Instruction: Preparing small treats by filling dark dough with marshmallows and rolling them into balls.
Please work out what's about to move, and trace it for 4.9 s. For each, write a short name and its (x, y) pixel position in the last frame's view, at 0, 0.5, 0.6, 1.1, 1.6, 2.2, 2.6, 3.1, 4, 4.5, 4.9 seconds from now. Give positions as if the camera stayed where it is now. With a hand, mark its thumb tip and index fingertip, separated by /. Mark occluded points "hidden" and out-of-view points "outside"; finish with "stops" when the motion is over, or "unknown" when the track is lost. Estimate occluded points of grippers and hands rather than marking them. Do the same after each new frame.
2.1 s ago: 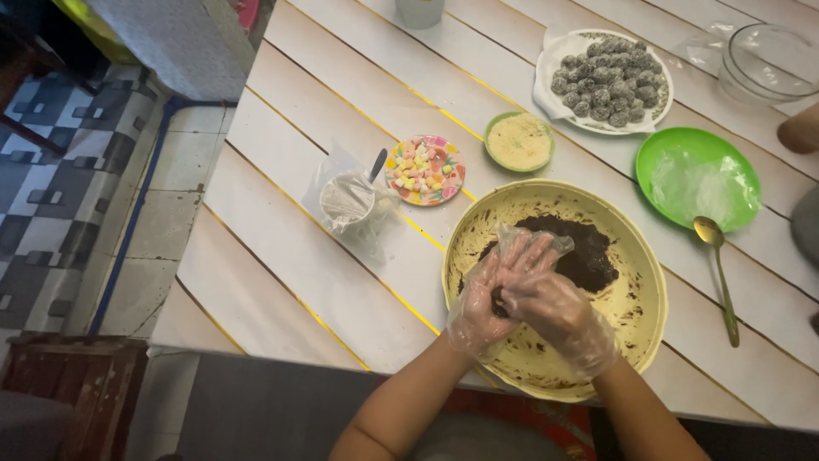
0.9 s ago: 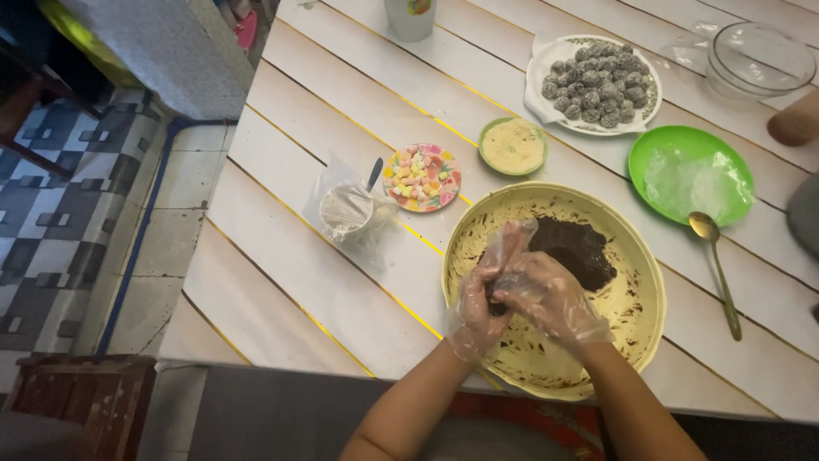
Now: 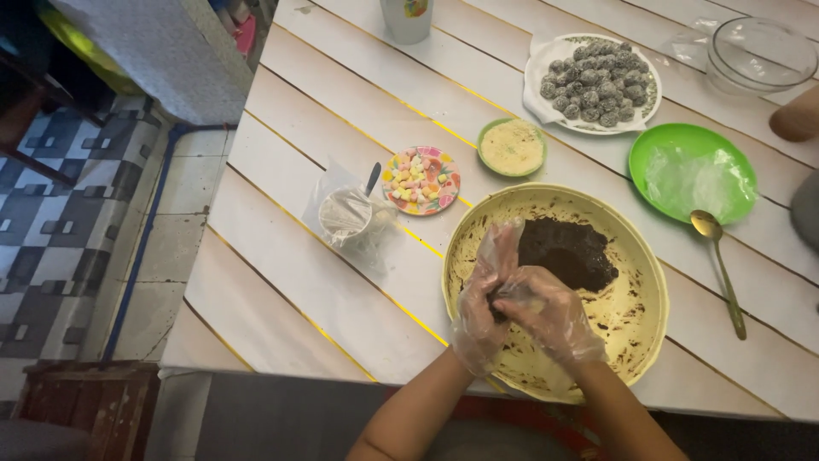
left hand: (495, 280)/(497, 231) (497, 278)/(488, 225) (498, 279)/(487, 226) (496, 270)/(487, 225) (490, 258)/(506, 228) (489, 256)/(512, 225) (491, 260)/(504, 229) (485, 263)/(498, 230) (474, 262)/(491, 230) (479, 255)/(493, 227) (481, 263)/(487, 227)
right hand: (486, 307)/(502, 285) (488, 303)/(499, 291) (493, 303)/(499, 294) (493, 315)/(489, 306) (492, 296)/(492, 280) (495, 308)/(488, 296) (502, 314)/(499, 300) (497, 315)/(501, 284) (493, 304)/(497, 292) (515, 296)/(517, 286) (499, 303)/(502, 290)

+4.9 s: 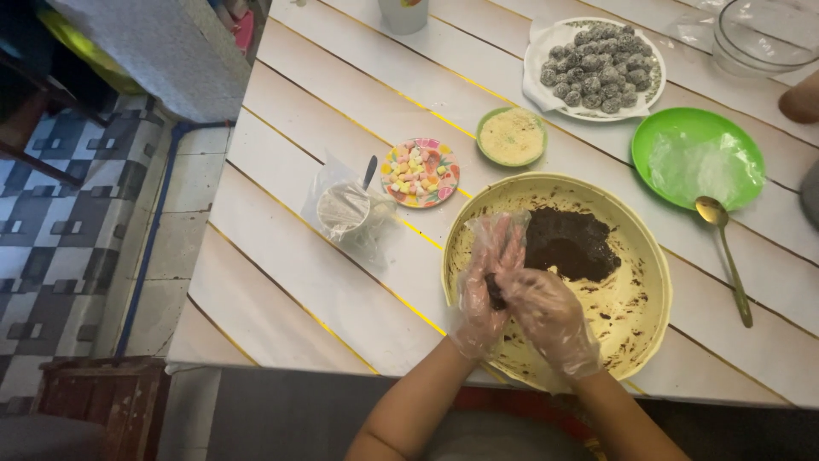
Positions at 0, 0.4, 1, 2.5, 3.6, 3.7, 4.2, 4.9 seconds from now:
left hand: (477, 254)/(484, 217) (485, 260)/(495, 219) (486, 247)/(509, 223) (472, 246)/(502, 230) (503, 248)/(517, 222) (500, 247)/(511, 221) (494, 246)/(520, 233) (495, 246)/(526, 228)
right hand: (496, 294)/(499, 281) (496, 299)/(490, 284) (515, 302)/(505, 291) (495, 303)/(494, 285) (510, 284)/(506, 279) (509, 285)/(505, 280) (525, 290)/(515, 272) (505, 303)/(500, 286)

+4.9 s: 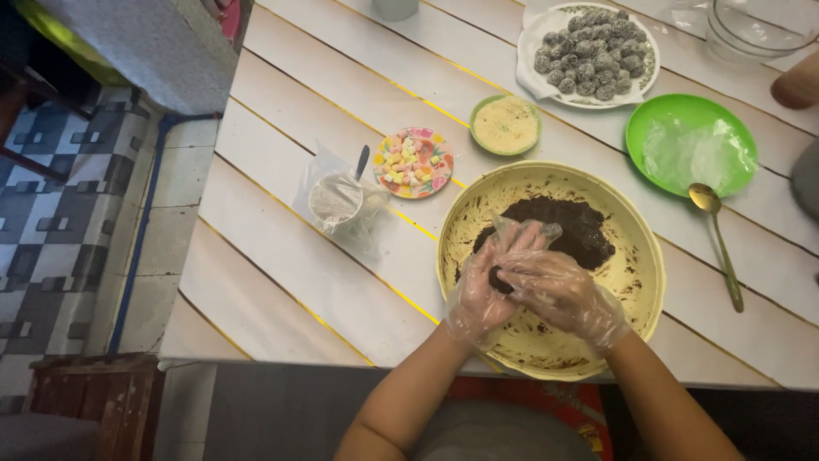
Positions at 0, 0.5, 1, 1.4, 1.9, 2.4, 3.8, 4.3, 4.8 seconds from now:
left hand: (489, 239)/(520, 220) (486, 240)/(514, 222) (503, 248)/(527, 227) (511, 249)/(526, 225) (505, 242)/(522, 219) (514, 257)/(528, 222) (471, 244)/(508, 218) (471, 239)/(500, 216) (480, 240)/(511, 219)
right hand: (499, 296)/(494, 279) (504, 297)/(498, 272) (510, 288)/(502, 283) (504, 284)/(503, 280) (518, 287)/(516, 274) (521, 283)/(525, 278) (482, 303)/(493, 275) (502, 282)/(490, 273) (496, 294)/(495, 270)

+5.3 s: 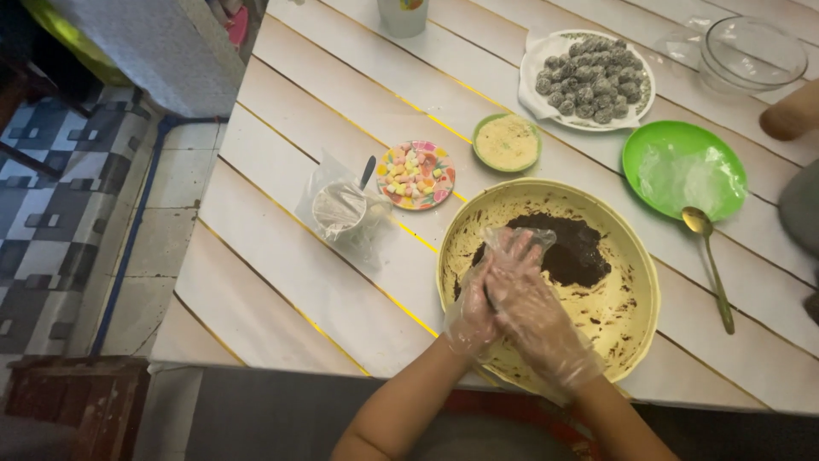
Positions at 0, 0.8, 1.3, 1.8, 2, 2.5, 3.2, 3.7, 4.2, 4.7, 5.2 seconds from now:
dark dough ball with marshmallow filling: (490, 297) (495, 290) (495, 289) (496, 289) (494, 290) (487, 284) (487, 283) (489, 279) (491, 274) (482, 285) (495, 270)
left hand: (488, 251)/(512, 229) (482, 248)/(509, 230) (486, 251)/(509, 228) (480, 243)/(506, 224) (478, 245)/(501, 225) (467, 243)/(486, 221) (468, 242)/(488, 221) (468, 243)/(494, 219) (474, 242)/(495, 220) (473, 246)/(486, 220) (475, 248)/(497, 221)
right hand: (490, 312)/(481, 284) (506, 289)/(505, 276) (508, 309)/(493, 275) (526, 306)/(502, 274) (544, 292)/(544, 296) unknown

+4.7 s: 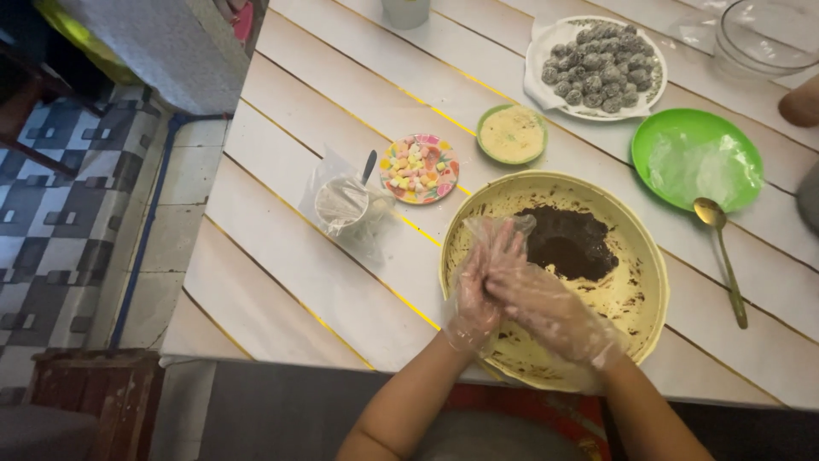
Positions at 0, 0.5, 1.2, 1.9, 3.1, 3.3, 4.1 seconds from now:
dark dough ball with marshmallow filling: (488, 287) (501, 272) (497, 277) (499, 279) (499, 283) (499, 282) (506, 278)
right hand: (505, 309)/(484, 273) (490, 292)/(489, 263) (501, 292)/(493, 253) (494, 290)/(496, 282) (496, 296)/(493, 274) (496, 301)/(495, 275) (503, 283)/(498, 271)

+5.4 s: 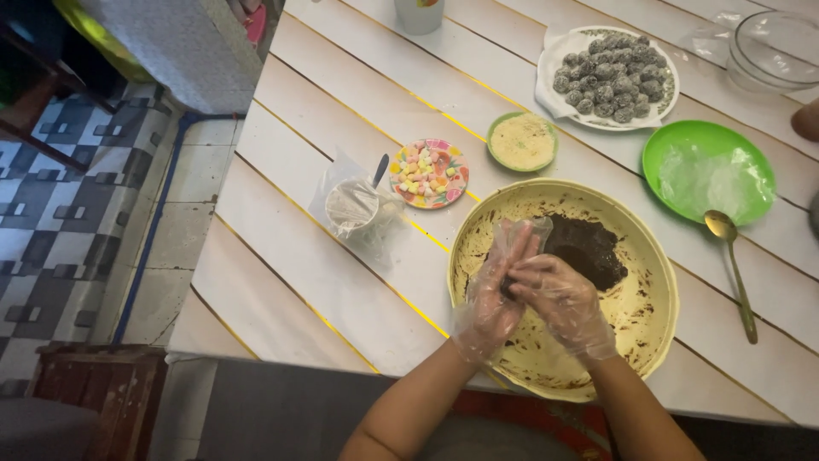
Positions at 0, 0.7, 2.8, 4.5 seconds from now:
left hand: (503, 257)/(520, 223) (486, 250)/(515, 223) (504, 311)/(521, 260) (472, 239)/(494, 211)
right hand: (510, 288)/(510, 274) (501, 297)/(505, 266) (522, 243)/(528, 222) (487, 279)/(471, 244)

